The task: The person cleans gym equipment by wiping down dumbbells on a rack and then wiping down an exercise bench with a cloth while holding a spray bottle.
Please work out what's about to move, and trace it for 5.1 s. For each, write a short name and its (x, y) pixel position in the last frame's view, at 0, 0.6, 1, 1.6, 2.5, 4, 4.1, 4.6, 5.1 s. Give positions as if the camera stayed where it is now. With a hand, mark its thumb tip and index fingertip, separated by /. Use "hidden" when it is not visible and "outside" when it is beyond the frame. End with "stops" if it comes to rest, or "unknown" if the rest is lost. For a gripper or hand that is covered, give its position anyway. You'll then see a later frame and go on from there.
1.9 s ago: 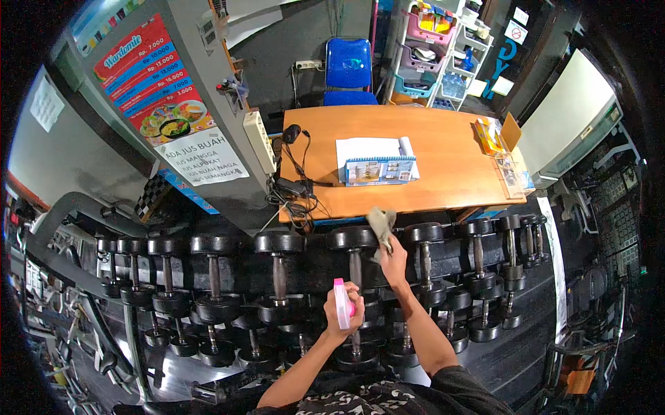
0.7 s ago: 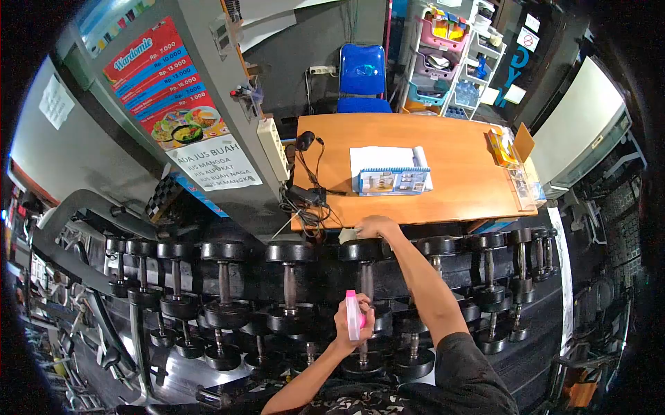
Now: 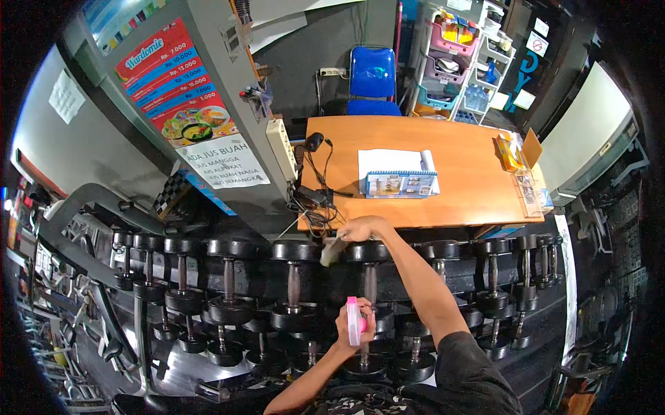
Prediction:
spray bottle with pink and white trigger: (355, 322) (352, 320) (343, 326) (318, 358) (316, 372) outside outside (348, 406) (358, 359)
grey-green cleaning cloth: (334, 250) (366, 246) (394, 279) (373, 275) (415, 267) outside (387, 414) (411, 363) (419, 342)
left hand: (373, 310)/(365, 302) (371, 311)/(362, 304) (362, 315)/(356, 308) (334, 351)/(329, 349) (333, 367)/(326, 355) outside outside (366, 402)/(360, 392) (374, 352)/(368, 347)
right hand: (346, 242)/(342, 241) (384, 251)/(381, 242) (407, 270)/(400, 270) (391, 270)/(383, 265) (429, 266)/(424, 258) outside/(395, 405) outside/(395, 402) (422, 360)/(414, 352) (431, 339)/(423, 329)

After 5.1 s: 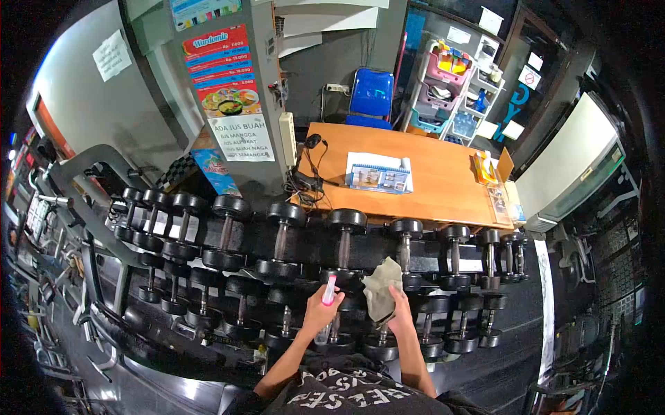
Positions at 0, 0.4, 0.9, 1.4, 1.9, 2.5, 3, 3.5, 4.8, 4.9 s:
spray bottle with pink and white trigger: (327, 299) (332, 285) (320, 298) (306, 304) (301, 304) (301, 297) (289, 289) (292, 298) (293, 309) (296, 307)
grey-green cleaning cloth: (381, 288) (379, 284) (339, 241) (325, 230) (313, 264) (351, 266) (342, 269) (353, 268) (335, 272) (345, 272)
left hand: (342, 292)/(337, 289) (346, 276)/(343, 276) (335, 295)/(332, 291) (321, 301)/(318, 300) (316, 303)/(314, 297) (316, 295)/(314, 291) (305, 286)/(304, 280) (307, 296)/(306, 290) (308, 305)/(306, 298) (311, 304)/(309, 297)
right hand: (391, 284)/(385, 278) (390, 279)/(385, 273) (340, 250)/(332, 241) (334, 240)/(332, 229) (322, 267)/(324, 264) (360, 268)/(354, 265) (312, 266)/(312, 262) (364, 271)/(362, 262) (345, 288)/(335, 278) (358, 284)/(353, 272)

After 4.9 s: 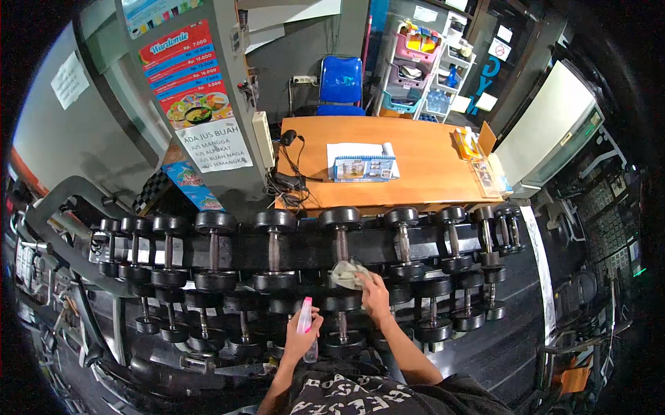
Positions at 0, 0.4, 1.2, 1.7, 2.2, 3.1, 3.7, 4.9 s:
spray bottle with pink and white trigger: (306, 322) (310, 320) (295, 328) (306, 320) (304, 320) (304, 326) (302, 329) (295, 358)
grey-green cleaning cloth: (348, 274) (359, 273) (333, 278) (366, 284) (349, 277) (366, 292) (347, 301) (320, 298)
left hand: (322, 315)/(317, 308) (326, 314)/(322, 307) (309, 323)/(305, 316) (321, 315)/(318, 307) (319, 315)/(316, 308) (319, 320)/(315, 312) (318, 322)/(314, 315) (307, 349)/(300, 342)
right hand: (363, 285)/(356, 273) (371, 278)/(370, 269) (333, 286)/(324, 282) (373, 276)/(374, 268) (319, 289)/(314, 286) (373, 284)/(372, 275) (361, 293)/(358, 287) (334, 293)/(324, 288)

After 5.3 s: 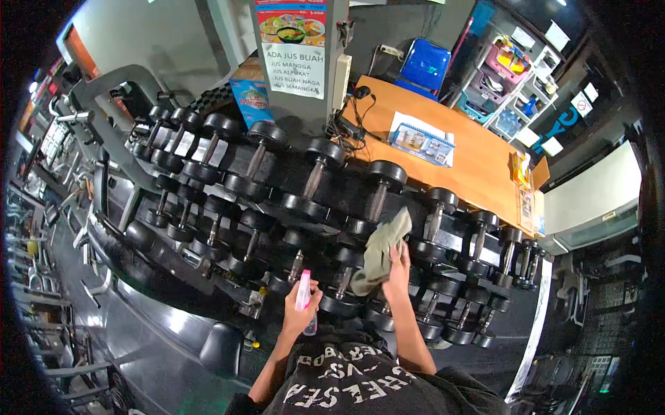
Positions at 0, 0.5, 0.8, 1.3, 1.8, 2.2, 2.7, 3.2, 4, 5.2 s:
spray bottle with pink and white trigger: (304, 296) (319, 308) (319, 314) (323, 305) (321, 284) (330, 280) (339, 284) (337, 300) stops
grey-green cleaning cloth: (380, 252) (370, 222) (356, 220) (387, 263) (368, 297) (359, 295) (376, 269) (353, 251) (357, 247) (360, 256)
left hand: (320, 289)/(316, 281) (333, 300)/(329, 295) (332, 306)/(326, 299) (337, 302)/(334, 297) (334, 283)/(330, 281) (342, 281)/(340, 275) (348, 283)/(346, 281) (346, 293)/(343, 290) stops
right hand: (390, 244)/(390, 235) (340, 227)/(337, 224) (344, 229)/(338, 225) (390, 263)/(390, 253) (378, 296)/(378, 292) (367, 295)/(368, 292) (370, 278)/(376, 270) (331, 254)/(328, 250) (360, 260)/(359, 250) (341, 257)/(337, 250)

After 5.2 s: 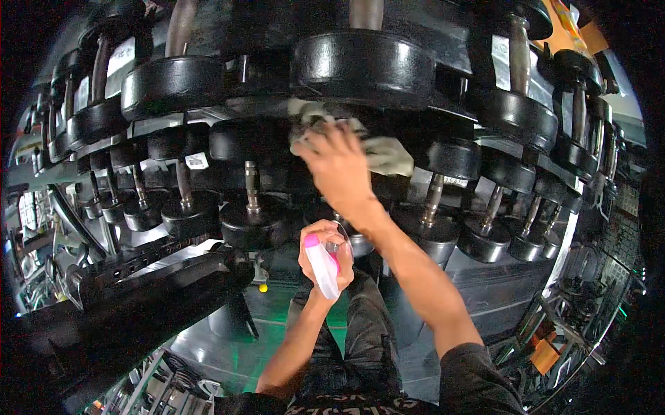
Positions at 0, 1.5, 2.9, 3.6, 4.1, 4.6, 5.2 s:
spray bottle with pink and white trigger: (324, 264) (327, 250) stops
grey-green cleaning cloth: (359, 140) hidden hidden hidden hidden (350, 124) (380, 191)
left hand: (346, 237)/(336, 234) (351, 226)/(336, 217) (349, 227)/(340, 221) (348, 231)/(340, 227) (346, 229)/(340, 226) (348, 227)/(340, 226) (352, 233)/(342, 233)
right hand: (317, 154)/(304, 141) (385, 104)/(394, 95) (371, 100)/(381, 91) (348, 105)/(355, 95) (352, 100)/(354, 91) (361, 116)/(359, 109) (394, 176)/(378, 171)

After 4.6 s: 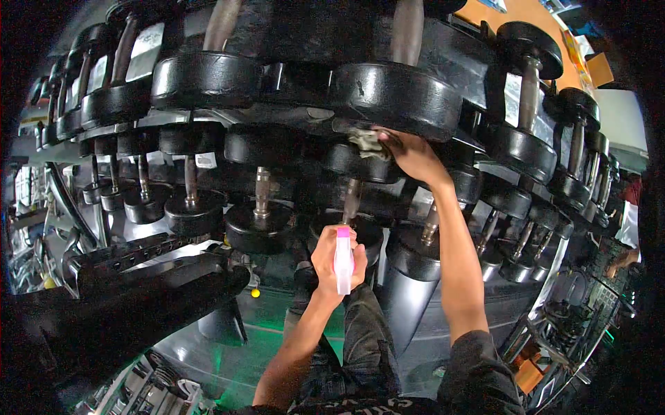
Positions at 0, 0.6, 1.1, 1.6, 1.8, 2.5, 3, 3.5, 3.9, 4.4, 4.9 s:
spray bottle with pink and white trigger: (343, 260) (344, 260) (303, 293) (274, 304) (270, 303) (318, 273) (331, 278) (322, 287) (302, 289) (295, 289) (300, 288)
grey-green cleaning cloth: (367, 142) (385, 208) (373, 195) (321, 177) (314, 173) (422, 232) (389, 207) (337, 221) (303, 205) (350, 239) (346, 209)
left hand: (361, 240)/(354, 238) (364, 245)/(355, 245) (326, 277)/(321, 274) (293, 290)/(287, 285) (293, 287)/(287, 283) (336, 273)/(329, 265) (346, 276)/(339, 271) (337, 284)/(331, 278) (320, 285)/(314, 278) (312, 286)/(306, 280) (318, 286)/(312, 279)
right hand: (378, 136)/(376, 129) (399, 195)/(385, 188) (394, 189)/(387, 180) (335, 170)/(330, 163) (340, 172)/(335, 163) (440, 238)/(436, 219) (381, 231)/(385, 210) (353, 226)/(342, 215) (311, 212)/(306, 201) (356, 235)/(345, 228) (363, 217)/(361, 213)

